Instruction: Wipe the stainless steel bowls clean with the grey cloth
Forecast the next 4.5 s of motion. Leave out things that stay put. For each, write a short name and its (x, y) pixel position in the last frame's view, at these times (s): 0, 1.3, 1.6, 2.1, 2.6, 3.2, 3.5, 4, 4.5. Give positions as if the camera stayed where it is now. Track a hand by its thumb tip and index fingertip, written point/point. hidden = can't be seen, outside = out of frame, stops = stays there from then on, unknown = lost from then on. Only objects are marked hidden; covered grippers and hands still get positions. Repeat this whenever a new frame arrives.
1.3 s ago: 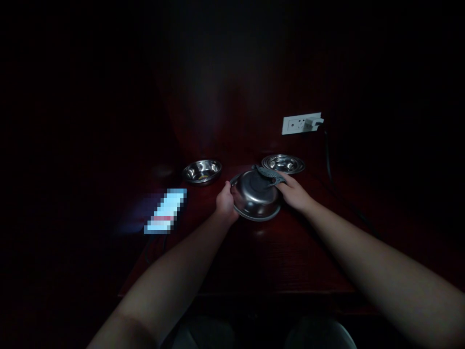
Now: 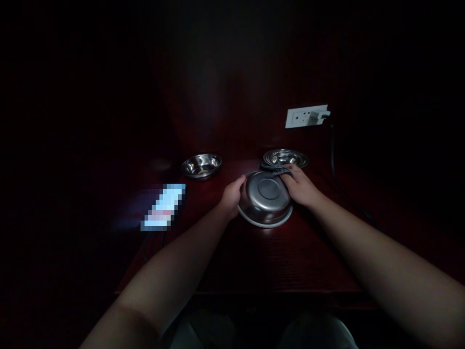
stainless steel bowl: (265, 199) (266, 203) (266, 203) (264, 203) (267, 187) (262, 181) (266, 177) (261, 172) (260, 173)
grey cloth: (277, 171) (274, 184) (273, 184) (272, 182) (283, 164) (277, 171) (278, 168) (272, 173) (271, 176)
left hand: (245, 177)/(251, 179) (244, 179)/(250, 182) (244, 179)/(250, 183) (241, 173)/(261, 179) (267, 195)/(266, 172) (265, 185)/(267, 178) (282, 207)/(281, 185) (276, 203)/(278, 181) (264, 189)/(272, 176)
right hand: (279, 173)/(272, 173) (272, 181)/(266, 176) (271, 183)/(264, 176) (271, 181)/(267, 177) (282, 165)/(278, 166) (279, 171)/(274, 162) (280, 168)/(271, 163) (273, 183)/(274, 152) (269, 190)/(273, 151)

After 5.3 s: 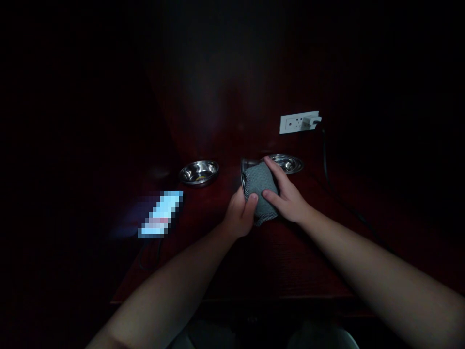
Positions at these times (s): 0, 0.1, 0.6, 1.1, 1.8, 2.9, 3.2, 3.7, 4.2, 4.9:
stainless steel bowl: (256, 184) (257, 184) (263, 189) (263, 179) (257, 181) (261, 186) (266, 190) (267, 190) (270, 186) (271, 185)
grey cloth: (261, 189) (262, 191) (274, 201) (269, 193) (264, 181) (270, 182) (274, 186) (274, 186) (282, 182) (288, 179)
left hand: (257, 195)/(260, 180) (258, 197)/(263, 184) (276, 210)/(271, 187) (268, 199)/(269, 195) (267, 197)/(272, 194) (265, 196)/(267, 201) (263, 196)/(264, 206) (263, 198)/(266, 205) (263, 202)/(267, 208) (266, 206)/(270, 209)
right hand: (262, 194)/(265, 159) (263, 194)/(267, 158) (268, 192)/(265, 164) (265, 184)/(277, 158) (268, 188)/(265, 160) (270, 185)/(266, 162) (273, 179)/(266, 162) (273, 177)/(266, 162) (282, 170)/(271, 162) (289, 164)/(272, 170)

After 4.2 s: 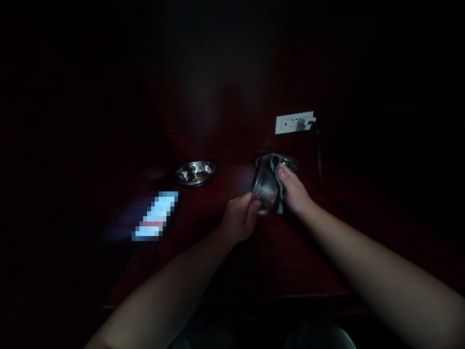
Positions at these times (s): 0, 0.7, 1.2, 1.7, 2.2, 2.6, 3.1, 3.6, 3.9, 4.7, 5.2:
stainless steel bowl: (266, 186) (267, 185) (264, 185) (263, 184) (262, 185) (262, 185) (260, 184) (259, 184) (258, 185) (252, 188) (253, 190)
grey cloth: (278, 181) (284, 179) (282, 180) (280, 181) (279, 182) (278, 183) (276, 185) (273, 185) (269, 184) (258, 184) (263, 185)
left hand: (259, 202)/(263, 208) (262, 206)/(267, 209) (263, 205)/(267, 207) (264, 206)/(272, 201) (266, 207)/(272, 204) (266, 208)/(273, 204) (266, 208)/(271, 206) (263, 204)/(266, 207) (258, 202)/(263, 206) (256, 198)/(260, 201) (258, 199)/(257, 208)

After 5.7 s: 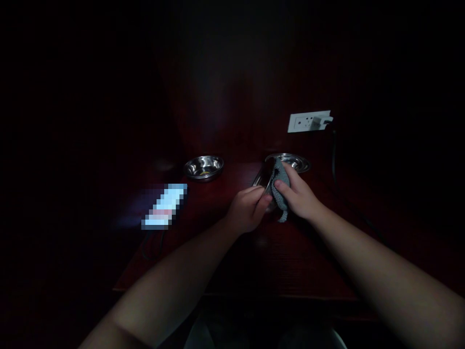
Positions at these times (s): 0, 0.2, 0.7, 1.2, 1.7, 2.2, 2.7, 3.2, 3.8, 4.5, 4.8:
grey cloth: (280, 188) (282, 186) (287, 185) (280, 185) (266, 184) (272, 186) (283, 187) (287, 189) (289, 186) stops
left hand: (270, 199)/(270, 207) (268, 198)/(268, 207) (264, 196)/(264, 205) (285, 229)/(285, 193) (270, 197)/(273, 190) (290, 220)/(276, 199) (295, 229)/(281, 206) (291, 223)/(281, 205) (284, 211)/(279, 205) (281, 207)/(273, 210) (279, 206)/(277, 208)
right hand: (275, 183)/(273, 162) (278, 179)/(274, 163) (288, 172)/(272, 167) (271, 198)/(275, 160) (261, 208)/(259, 166) (269, 202)/(267, 161) (285, 176)/(278, 156) (289, 172)/(280, 159) (292, 176)/(285, 155) (291, 179)/(286, 153) (295, 174)/(285, 155)

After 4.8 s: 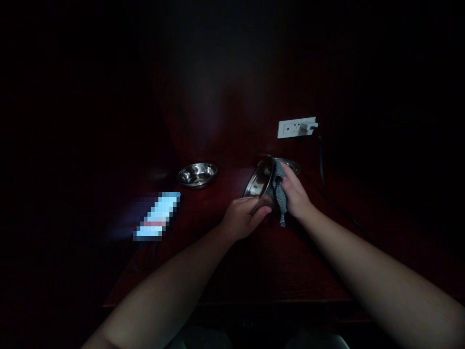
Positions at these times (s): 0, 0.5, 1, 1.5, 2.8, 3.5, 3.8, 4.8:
grey cloth: (280, 191) (279, 193) (282, 191) (275, 191) (281, 191) (278, 191) (273, 191) (269, 190)
left hand: (269, 210)/(268, 212) (278, 219)/(277, 206) (274, 217)/(279, 209) (280, 231)/(279, 198) (287, 236)/(275, 214) (292, 244)/(286, 211) (291, 236)/(282, 196) (278, 221)/(269, 205)
right hand: (282, 179)/(273, 160) (281, 180)/(272, 162) (283, 178)/(272, 162) (276, 197)/(268, 162) (283, 183)/(274, 161) (279, 195)/(273, 164) (267, 200)/(267, 164) (265, 192)/(265, 163)

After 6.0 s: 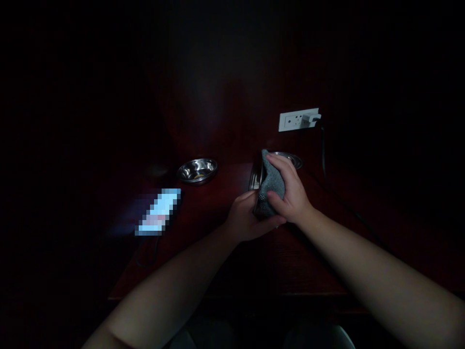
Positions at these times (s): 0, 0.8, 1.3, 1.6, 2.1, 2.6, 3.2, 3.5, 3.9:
grey cloth: (272, 183) (277, 183) (280, 187) (281, 186) (281, 188) (285, 188) (280, 185) (285, 186) (287, 190)
left hand: (286, 224)/(275, 204) (285, 222)/(272, 212) (272, 210)/(272, 213) (266, 207)/(270, 215) (269, 208)/(270, 215) (269, 211)/(273, 217) (265, 208)/(271, 212) (270, 211)/(278, 207) (282, 224)/(289, 204)
right hand: (265, 196)/(267, 158) (279, 181)/(271, 156) (281, 176)/(271, 157) (283, 178)/(272, 155) (291, 177)/(272, 154) (285, 166)/(279, 162) (283, 175)/(270, 158) (284, 168)/(269, 161) (282, 189)/(272, 156)

